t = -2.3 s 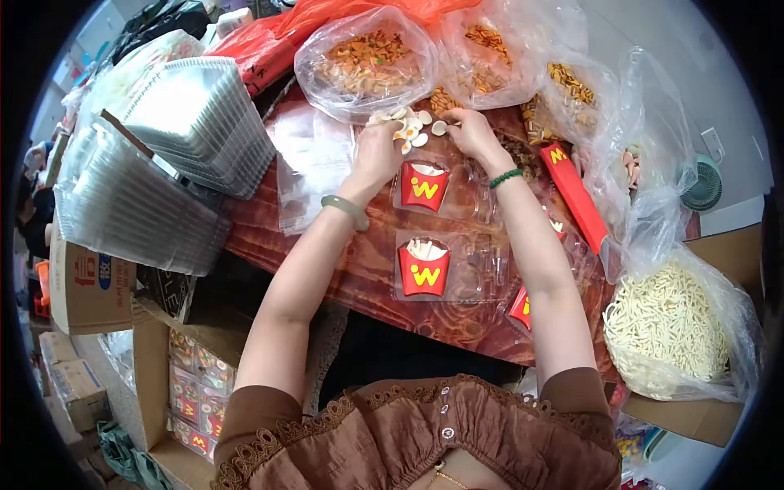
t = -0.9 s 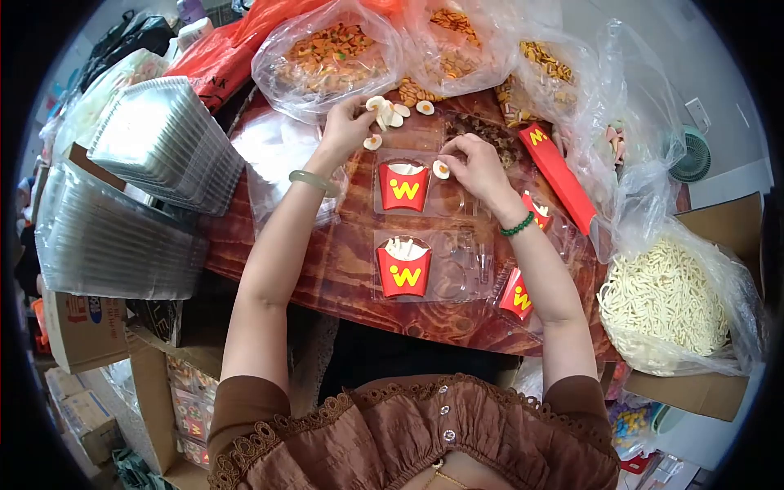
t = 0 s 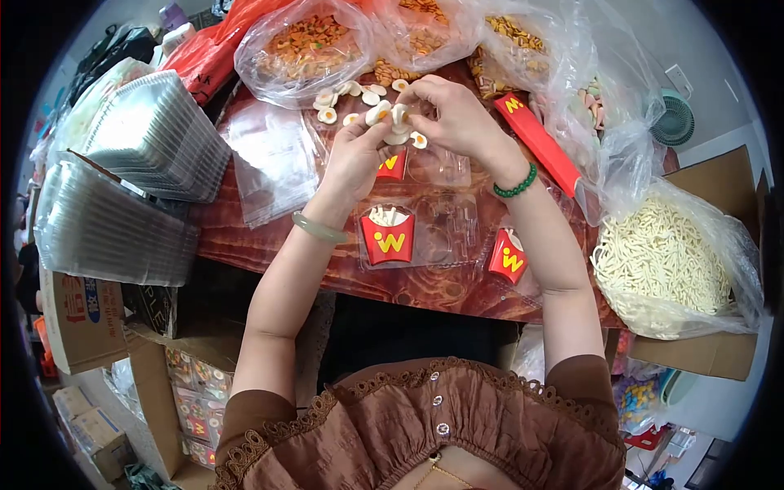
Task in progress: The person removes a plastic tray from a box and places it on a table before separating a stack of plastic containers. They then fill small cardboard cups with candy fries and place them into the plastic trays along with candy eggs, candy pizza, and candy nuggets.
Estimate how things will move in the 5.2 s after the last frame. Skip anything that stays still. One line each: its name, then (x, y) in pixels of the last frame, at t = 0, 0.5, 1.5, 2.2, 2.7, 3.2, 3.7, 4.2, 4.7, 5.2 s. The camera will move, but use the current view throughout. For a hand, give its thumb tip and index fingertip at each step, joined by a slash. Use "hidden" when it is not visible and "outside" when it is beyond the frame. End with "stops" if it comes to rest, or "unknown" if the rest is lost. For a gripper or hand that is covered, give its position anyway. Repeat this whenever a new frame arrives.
candy fried egg: hidden (410, 193) (424, 209) stops
candy fried egg: hidden hidden hidden (478, 231) (545, 187) stops
candy fried egg: hidden hidden hidden hidden hidden (533, 245) (544, 258) (538, 251) stops
handful of candy eggs: (391, 122) (409, 191) (414, 262) (470, 252) (504, 246) (517, 259) (502, 298) (476, 210) (372, 92) (374, 92)
left hand: (386, 120)/(393, 110) (417, 182)/(420, 173) (414, 261)/(419, 247) (461, 219)/(488, 238) (506, 221)/(517, 241) (527, 232)/(536, 251) (530, 298)/(526, 281) (472, 187)/(488, 185) (367, 84)/(367, 77) (355, 39)/(355, 32)
right hand: (412, 113)/(405, 97) (427, 197)/(418, 183) (432, 206)/(435, 199) (494, 234)/(485, 222) (549, 181)/(548, 180) (543, 250)/(540, 238) (546, 266)/(548, 260) (556, 246)/(559, 239) (458, 120)/(449, 108) (412, 94)/(404, 85)

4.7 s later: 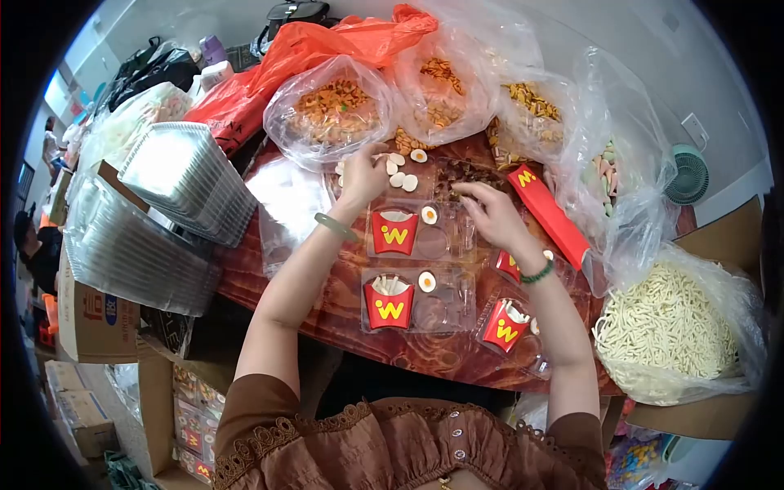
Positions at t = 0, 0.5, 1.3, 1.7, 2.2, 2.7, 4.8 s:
left hand: (384, 157)/(385, 149) (373, 114)/(375, 105) (453, 104)/(459, 93) (445, 68)/(447, 60) (358, 107)/(349, 105) (307, 129)/(307, 123) (317, 75)/(329, 74)
right hand: (465, 200)/(458, 188) (427, 167)/(421, 157) (522, 262)/(517, 250) (524, 273)/(520, 263) (511, 272)/(508, 262) (500, 268)/(493, 257) unknown

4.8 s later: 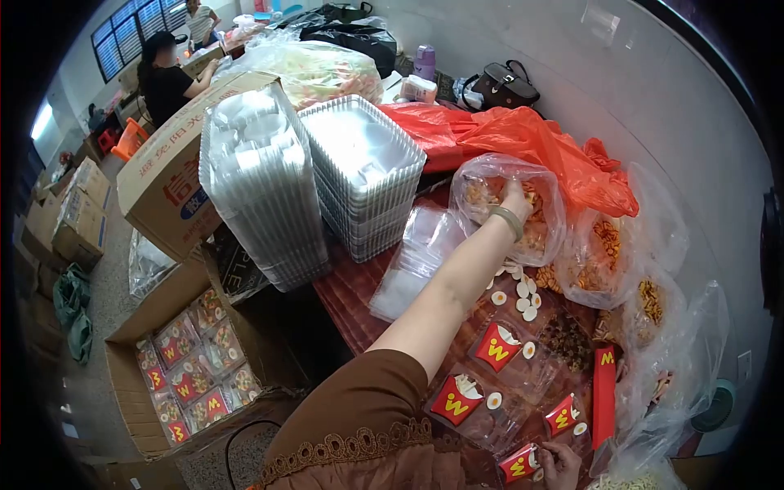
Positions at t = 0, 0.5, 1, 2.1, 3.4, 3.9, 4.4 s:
handful of candy pizza slices: (527, 192) (529, 200) (518, 216) (453, 339) (457, 342) stops
left hand: (513, 166)/(520, 170) (516, 187)/(529, 182) (509, 195)/(521, 197) (458, 315)/(472, 322) (464, 321)/(479, 329) (471, 327)/(487, 337) (476, 320)/(486, 328)

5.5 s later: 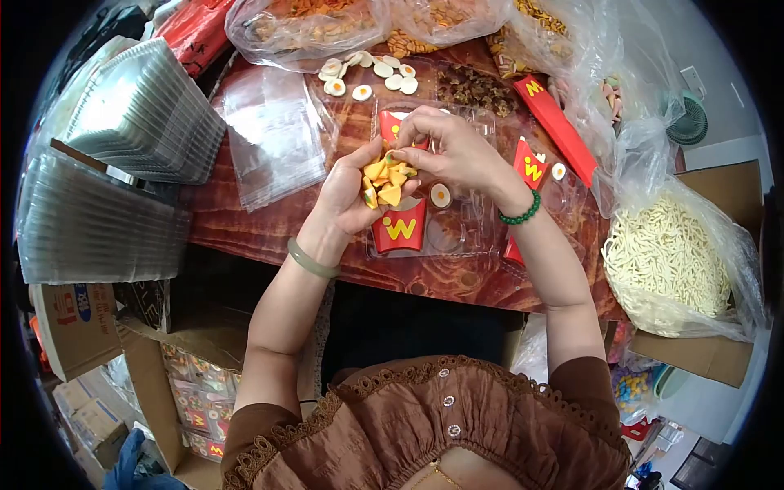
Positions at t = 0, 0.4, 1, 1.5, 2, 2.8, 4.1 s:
handful of candy pizza slices: (386, 181) (403, 186) (378, 187) (366, 159) (365, 159) (381, 159) (391, 169)
candy pizza slice: (391, 158) (418, 148) (449, 149) (449, 140) (458, 151) stops
candy pizza slice: hidden hidden (422, 239) (422, 239) (429, 225) (444, 172) (451, 167)
left hand: (370, 136)/(403, 141) (399, 144)/(428, 153) (371, 147)/(403, 145) (356, 131)/(384, 122) (355, 130)/(382, 120) (370, 129)/(397, 121) (372, 140)/(398, 131)
right hand: (404, 151)/(407, 144) (427, 150)/(426, 145) (452, 155)/(445, 145) (452, 164)/(450, 157) (437, 227)/(442, 215) (462, 173)/(461, 163) (464, 166)/(464, 161)

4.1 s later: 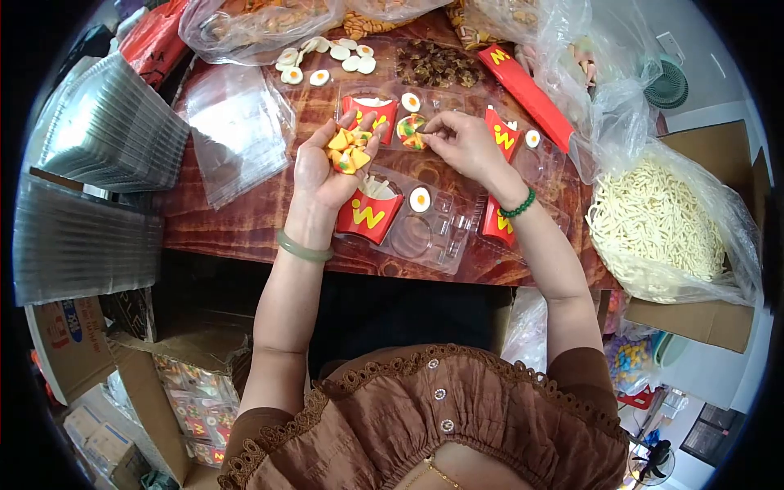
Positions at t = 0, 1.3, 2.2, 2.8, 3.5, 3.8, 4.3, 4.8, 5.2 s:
candy fried egg: (420, 200) (420, 200) (421, 201) (411, 176) stops
handful of candy pizza slices: (350, 149) (358, 148) (381, 276) (417, 280) (419, 253) (398, 261) (393, 256) (395, 260) (384, 260)
clear plastic tray with red fries cup: (399, 222) (399, 222) (401, 225) (394, 202) stops
candy pizza slice: hidden hidden hidden hidden (423, 220) (425, 199) (409, 198) stops
candy pizza slice: hidden hidden hidden hidden hidden hidden hidden (409, 232) (398, 207)
left hand: (329, 122)/(354, 110) (341, 118)/(365, 109) (369, 239)/(389, 225) (409, 245)/(427, 238) (402, 206)/(445, 214) (393, 227)/(414, 221) (380, 219)/(409, 216) (381, 227)/(409, 222) (370, 228)/(396, 223)
right hand: (427, 138)/(427, 133) (434, 136)/(430, 126) (421, 138)/(416, 126) (418, 123)/(424, 115) (436, 223)/(433, 214) (433, 194)/(429, 187) (418, 202)/(418, 193) (424, 236)/(420, 226) (416, 216)/(406, 208)

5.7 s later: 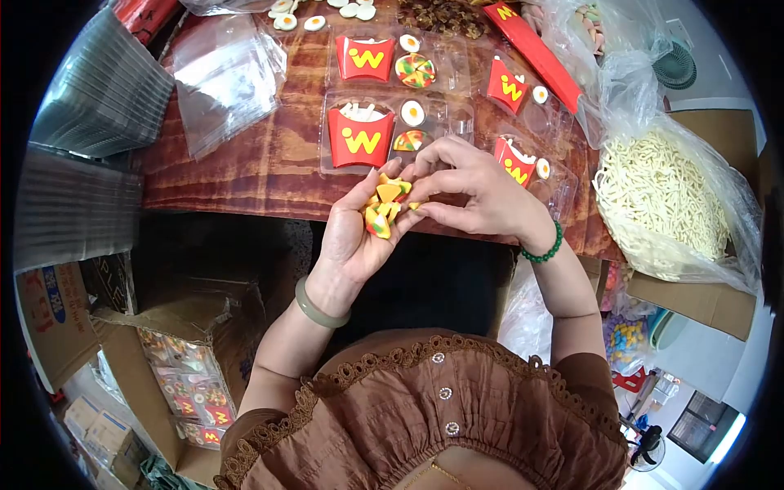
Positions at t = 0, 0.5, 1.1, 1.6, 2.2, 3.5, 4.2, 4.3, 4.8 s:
handful of candy pizza slices: (385, 206) (368, 208) (379, 210) (373, 216) (373, 209) (392, 212) stops
candy pizza slice: (415, 206) (406, 158) stops
candy pizza slice: hidden hidden (386, 196) (422, 156) (415, 160) (423, 166) stops
left hand: (364, 170)/(394, 160) (351, 173)/(377, 162) (364, 170)/(393, 156) (365, 177)/(385, 167) (349, 167)/(392, 163) (390, 175)/(413, 172) stops
right hand: (428, 202)/(426, 193) (417, 154)/(416, 146) (403, 197)/(398, 180) (434, 169)/(431, 155) (422, 177)/(419, 164) (441, 158)/(434, 151) (451, 146)/(445, 139) (447, 155)/(440, 148) (441, 151)/(438, 141)

